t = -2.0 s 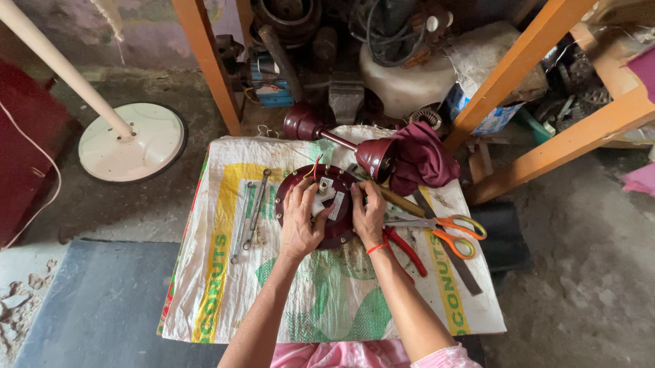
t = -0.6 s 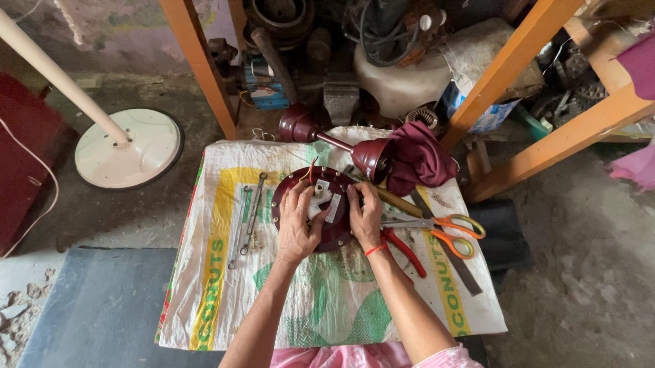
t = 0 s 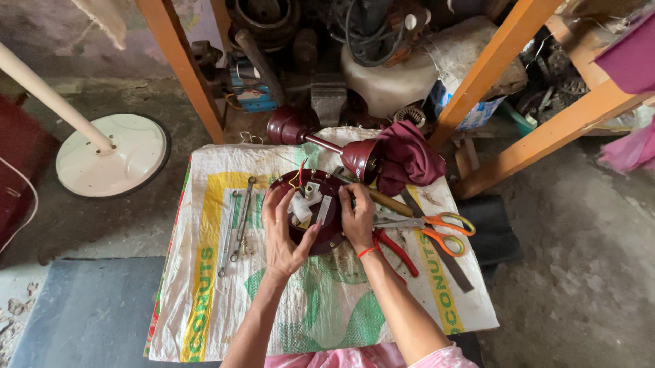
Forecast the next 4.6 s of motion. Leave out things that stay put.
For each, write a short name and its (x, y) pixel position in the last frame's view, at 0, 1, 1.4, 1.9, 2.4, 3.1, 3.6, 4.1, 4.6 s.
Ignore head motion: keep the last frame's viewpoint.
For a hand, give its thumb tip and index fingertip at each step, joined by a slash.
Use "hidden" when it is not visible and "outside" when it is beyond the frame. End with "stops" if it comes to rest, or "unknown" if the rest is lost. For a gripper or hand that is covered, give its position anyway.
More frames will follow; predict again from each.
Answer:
maroon fan downrod with two canopy cups: (324, 144) (319, 146) (322, 131) (346, 177) (349, 182) (292, 156) (305, 167) (300, 167) (299, 171)
left hand: (318, 224)/(290, 191) (272, 225)/(259, 213) (262, 229)/(253, 217) (341, 211)/(283, 160) (348, 220)/(292, 171) (300, 156)/(287, 145) (303, 162)/(307, 152) (296, 163)/(301, 158) (298, 169)/(302, 160)
right hand: (342, 189)/(345, 192) (353, 154)/(353, 153) (386, 152)/(390, 157) (408, 179)/(398, 168) (406, 177)/(392, 168) (397, 190)/(382, 185) (379, 194)/(383, 185) (359, 193)/(363, 190) (332, 193)/(347, 166)

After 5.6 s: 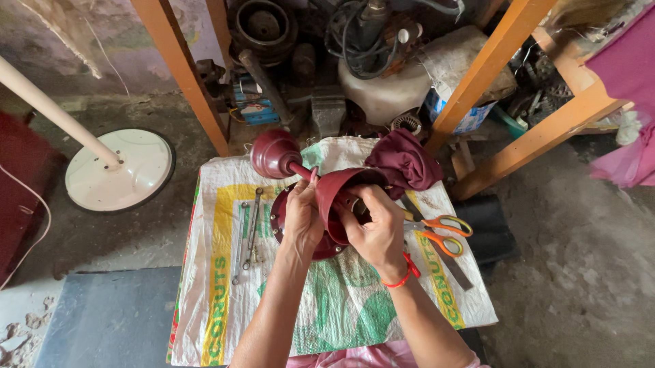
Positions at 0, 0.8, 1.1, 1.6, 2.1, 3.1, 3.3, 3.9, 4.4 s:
maroon fan downrod with two canopy cups: (309, 176) (315, 173) (348, 192) (340, 185) (321, 177) (276, 128) (280, 126) (265, 129) (284, 154)
left hand: (313, 178)/(317, 170) (348, 173)/(343, 164) (357, 187)/(358, 175) (342, 181)/(337, 171) (316, 184)/(328, 165) (273, 112)/(255, 93) (272, 108)/(266, 94) (255, 114)/(260, 109) (275, 142)/(272, 136)
right hand: (348, 206)/(350, 191) (401, 191)/(394, 180) (409, 212)/(402, 190) (397, 219)/(421, 198) (378, 220)/(383, 200) (362, 214)/(369, 202) (360, 216)/(365, 204) (363, 217)/(366, 210) (368, 222)/(369, 212)

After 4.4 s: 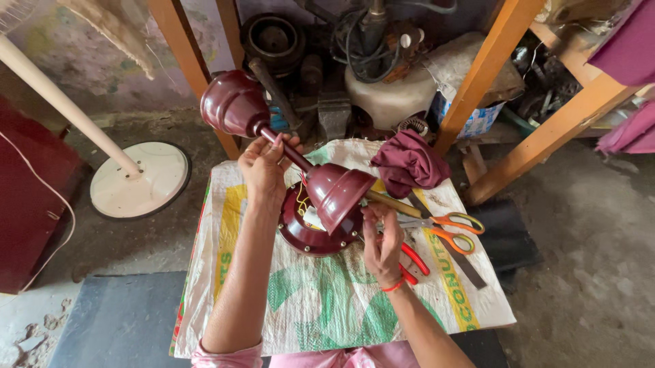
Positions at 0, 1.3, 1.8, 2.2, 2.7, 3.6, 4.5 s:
maroon fan downrod with two canopy cups: (288, 151) (297, 162) (305, 116) (310, 106) (331, 85) (295, 108) (307, 106)
left hand: (279, 140)/(277, 134) (301, 165)/(298, 156) (315, 128)/(308, 105) (350, 185)/(332, 155) (297, 148)/(314, 143) (298, 138)/(300, 134) (312, 142)/(317, 126)
right hand: (367, 215)/(368, 206) (354, 227)/(371, 214) (366, 182)/(361, 190) (362, 176)/(354, 185) (358, 181)/(344, 189) (323, 205)/(319, 217) (371, 194)/(373, 199)

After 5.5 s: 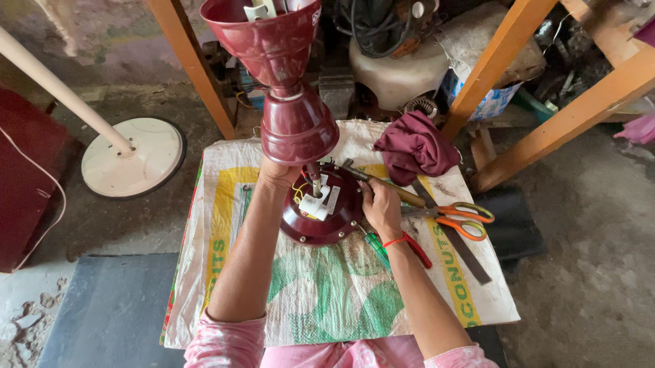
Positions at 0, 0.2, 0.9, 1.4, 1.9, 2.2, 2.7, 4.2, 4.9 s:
maroon fan downrod with two canopy cups: (288, 93) (292, 94) (304, 99) (306, 102) (306, 102) (307, 100) (309, 108) (309, 108) (324, 116)
left hand: (294, 123)/(295, 108) (294, 126)/(295, 109) (299, 127)/(305, 113) (302, 128)/(309, 117) (301, 127)/(311, 118) (298, 127)/(307, 116) (304, 136)/(307, 119) (318, 151)/(324, 145) (324, 156)/(326, 142)
right hand: (362, 183)/(368, 189) (362, 183)/(368, 190) (360, 183)/(367, 191) (361, 184)/(368, 192) (329, 190)/(338, 187) (306, 189)/(321, 184) (314, 190)/(315, 184) (313, 189)/(318, 177) (313, 191)/(317, 178)

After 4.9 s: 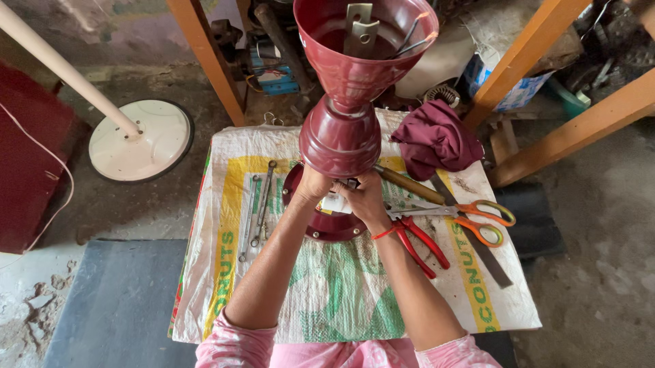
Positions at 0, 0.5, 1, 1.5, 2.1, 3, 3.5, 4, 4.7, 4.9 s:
left hand: (342, 150)/(344, 134) (341, 159)/(341, 137) (294, 182)/(286, 173) (289, 190)/(280, 178) (294, 192)/(285, 177) (315, 194)/(301, 175) (313, 193)/(301, 175) (305, 194)/(293, 179) (281, 233)/(261, 226) (279, 230)/(262, 230)
right hand: (329, 186)/(333, 173) (333, 187)/(337, 169) (354, 174)/(359, 166) (354, 172)/(357, 148) (348, 156)/(349, 136) (348, 162)/(341, 149) (350, 162)/(347, 143) (384, 148)/(388, 141) (377, 168)/(377, 164) (376, 168)/(376, 163)

